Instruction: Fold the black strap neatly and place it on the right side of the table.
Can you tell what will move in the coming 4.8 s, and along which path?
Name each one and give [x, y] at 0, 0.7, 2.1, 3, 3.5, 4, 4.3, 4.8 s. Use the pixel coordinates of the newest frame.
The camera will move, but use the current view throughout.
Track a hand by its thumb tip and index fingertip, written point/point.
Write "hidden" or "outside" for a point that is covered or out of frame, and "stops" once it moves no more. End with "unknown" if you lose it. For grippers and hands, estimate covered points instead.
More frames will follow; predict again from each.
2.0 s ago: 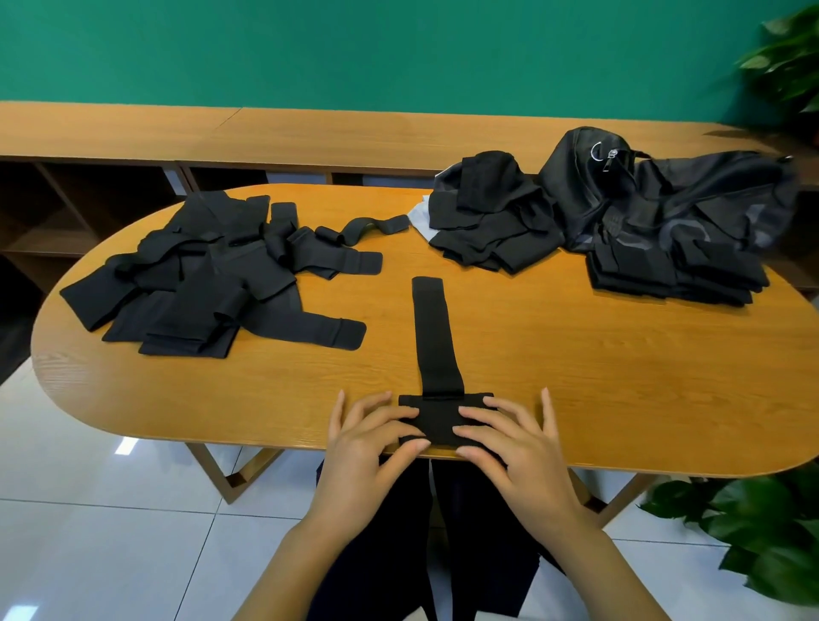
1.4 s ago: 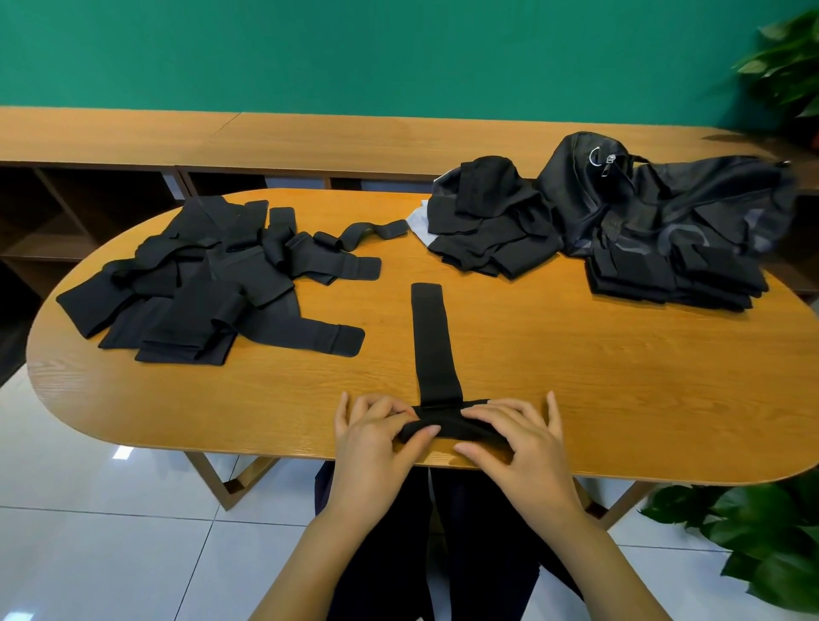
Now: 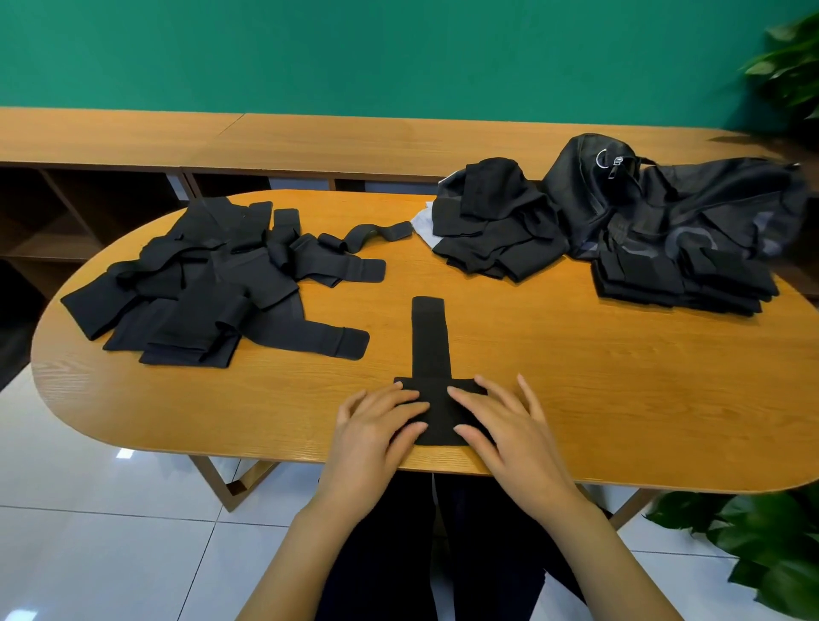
left hand: [424, 420]/[426, 399] [428, 420]/[427, 416] [430, 414]/[418, 401] [408, 395]/[390, 357] [435, 421]/[429, 395] [440, 428]/[436, 409] [439, 428]/[435, 407] [432, 398]/[418, 354]
right hand: [459, 419]/[447, 384] [438, 452]/[435, 394] [456, 414]/[455, 400] [471, 399]/[487, 355] [447, 423]/[440, 379] [446, 423]/[438, 409] [445, 417]/[438, 404] [472, 398]/[484, 352]

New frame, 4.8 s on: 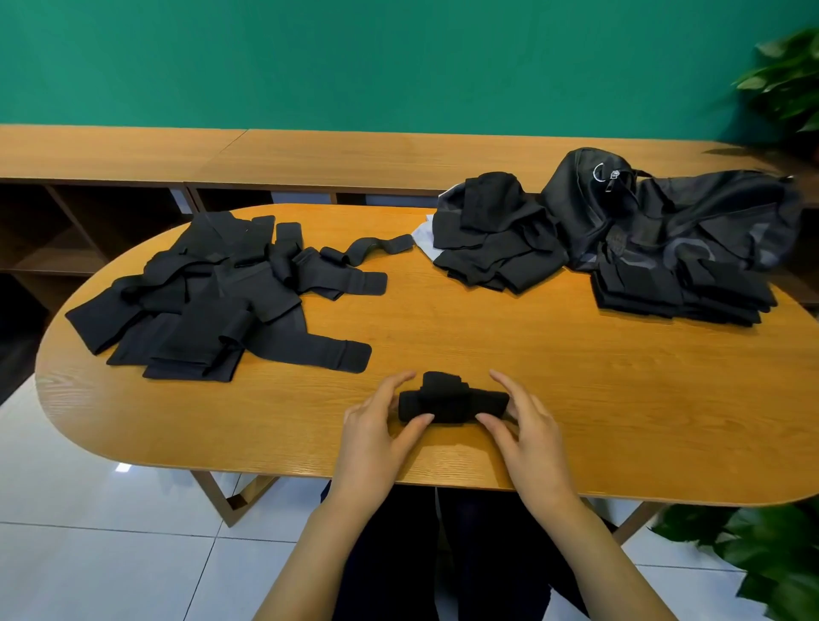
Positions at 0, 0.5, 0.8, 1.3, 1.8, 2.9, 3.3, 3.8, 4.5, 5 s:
black wrist wrap strap: [450, 402] [451, 389] [456, 378] [570, 302] [653, 274] [628, 276] stops
black wrist wrap strap: [229, 333] [229, 333] [229, 333] [229, 333] [229, 333] [229, 333] [282, 347] [383, 393] [414, 398] [417, 402]
left hand: [435, 411]/[420, 368] [427, 411]/[414, 358] [436, 402]/[434, 371] [472, 345]/[456, 314] [466, 338]/[450, 314] [309, 345]/[309, 326] [271, 357]/[250, 324] [351, 382]/[353, 386] [381, 412]/[384, 414] [414, 440]/[408, 400]
right hand: [475, 411]/[486, 365] [480, 390]/[497, 346] [467, 407]/[463, 396] [549, 356]/[560, 330] [629, 296]/[647, 277] [346, 373]/[341, 333] [379, 379]/[377, 350] [406, 376]/[407, 351] [422, 376]/[415, 335] [437, 437]/[427, 396]

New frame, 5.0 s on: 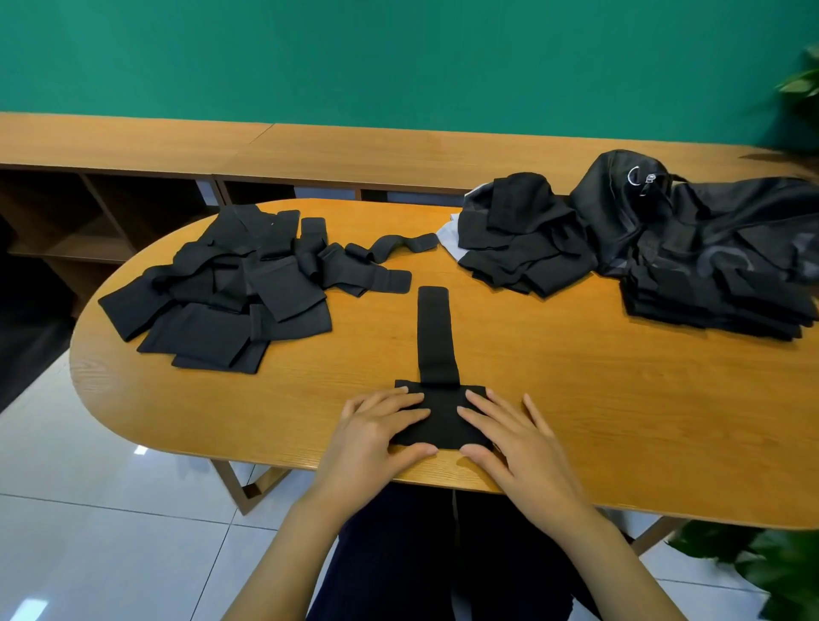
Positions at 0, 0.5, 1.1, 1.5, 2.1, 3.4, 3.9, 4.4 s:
black wrist wrap strap: [440, 403] [442, 407] [446, 403] [448, 410] [449, 389] [441, 397] [443, 410] [446, 412]
left hand: [439, 443]/[432, 402] [439, 430]/[436, 420] [449, 427]/[442, 412] [442, 421]/[436, 408] [419, 408]/[408, 370] [433, 416]/[434, 408] [447, 434]/[441, 402] [440, 423]/[440, 407]
right hand: [463, 441]/[451, 398] [454, 456]/[449, 409] [458, 416]/[456, 412] [454, 423]/[458, 414] [474, 406]/[489, 364] [444, 438]/[442, 399] [458, 419]/[449, 415] [460, 418]/[457, 375]

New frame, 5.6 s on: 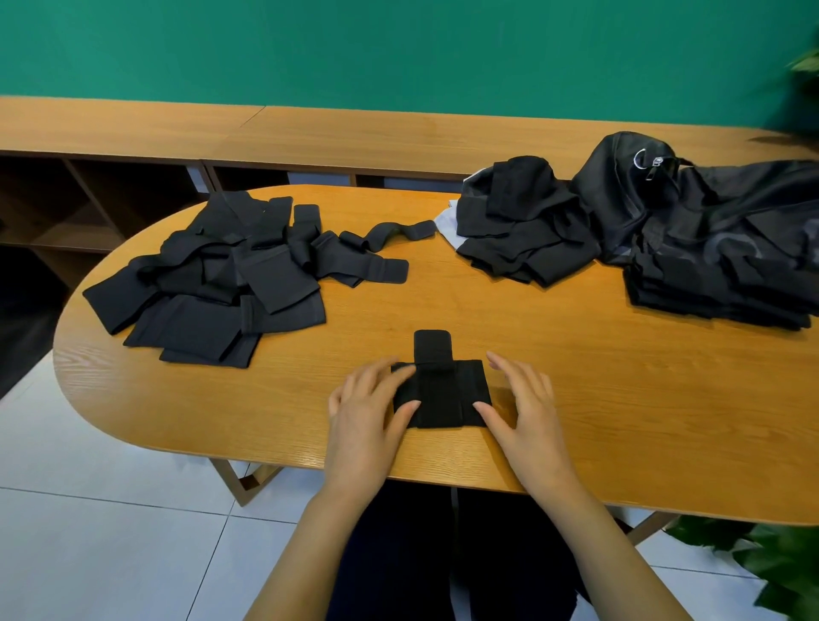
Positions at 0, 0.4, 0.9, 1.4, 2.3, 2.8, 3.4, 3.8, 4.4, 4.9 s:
black wrist wrap strap: [440, 389] [436, 391] [437, 400] [441, 411] [450, 382] [448, 366] [449, 372] [448, 370] [481, 349] [679, 267]
left hand: [418, 396]/[409, 359] [441, 427]/[432, 382] [436, 413]/[435, 409] [446, 425]/[437, 412] [451, 398]/[441, 352] [431, 376]/[400, 317] [427, 372]/[397, 324] [450, 392]/[424, 329] [463, 351]/[442, 317] [492, 329]/[468, 301]
right hand: [475, 399]/[486, 346] [454, 406]/[448, 367] [449, 428]/[443, 397] [459, 411]/[449, 402] [461, 383]/[463, 360] [468, 373]/[488, 328] [476, 369]/[506, 326] [476, 367]/[494, 330] [480, 408]/[486, 380] [666, 293]/[687, 271]

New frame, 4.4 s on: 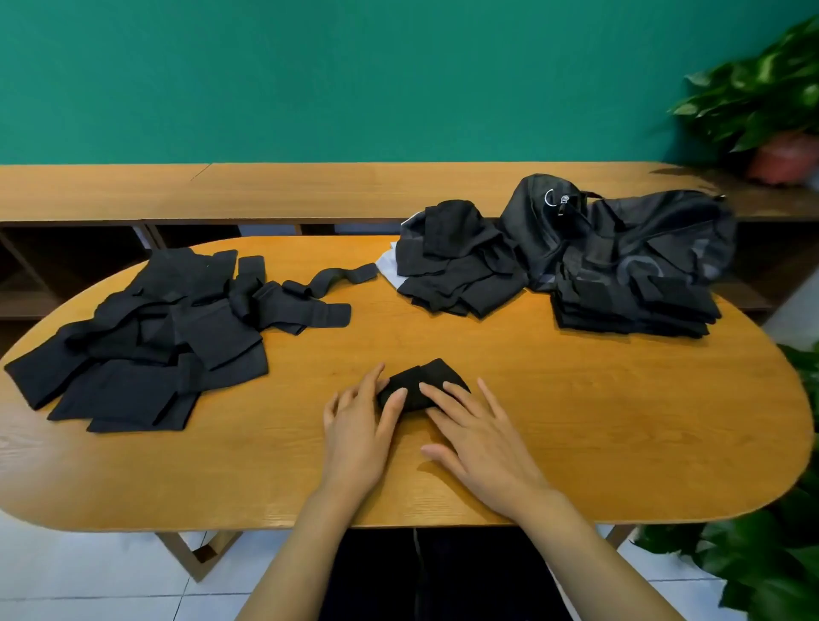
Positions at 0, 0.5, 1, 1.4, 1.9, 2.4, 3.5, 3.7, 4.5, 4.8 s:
black wrist wrap strap: [422, 383] [596, 288] [597, 287] [603, 283] [588, 289] stops
black wrist wrap strap: [218, 333] [218, 333] [218, 333] [218, 333] [218, 333] [218, 333] [390, 418] [402, 430] [393, 442] [391, 441]
left hand: [398, 388]/[381, 356] [427, 364]/[407, 338] [429, 363]/[408, 338] [427, 361]/[410, 338] [324, 366]/[316, 346] [250, 371]/[227, 357] [348, 396]/[358, 371] [367, 392]/[371, 362] [378, 483]/[379, 452] [372, 461]/[375, 461]
right hand: [420, 442]/[429, 414] [580, 316]/[599, 294] [584, 311]/[600, 299] [557, 316]/[567, 287] [381, 368]/[383, 334] [293, 391]/[288, 360] [392, 443]/[396, 359] [406, 458]/[404, 368] [395, 485]/[394, 432] [389, 490]/[394, 453]

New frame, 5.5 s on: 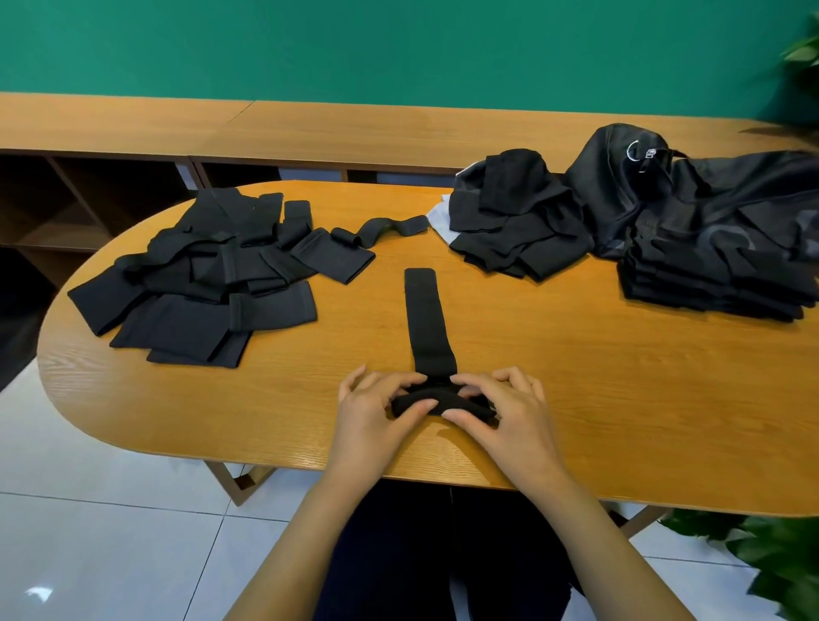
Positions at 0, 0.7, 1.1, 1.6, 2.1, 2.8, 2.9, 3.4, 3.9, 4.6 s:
black wrist wrap strap: [440, 391] [438, 378] [439, 372] [435, 379] [437, 378] [444, 388] [444, 387] [445, 373] [442, 374] [438, 383]
left hand: [437, 396]/[427, 369] [421, 388]/[411, 350] [415, 385]/[374, 326] [445, 410]/[431, 374] [440, 405]/[435, 377] [437, 408]/[431, 381] [434, 402]/[429, 386] [415, 382]/[418, 368] [411, 380]/[381, 333] [423, 391]/[415, 350]
right hand: [445, 407]/[448, 372] [456, 392]/[478, 348] [469, 391]/[495, 336] [458, 392]/[444, 376] [444, 411]/[439, 376] [460, 394]/[451, 385] [458, 395]/[452, 382] [476, 386]/[475, 356] [475, 382]/[498, 338] [458, 382]/[448, 357]

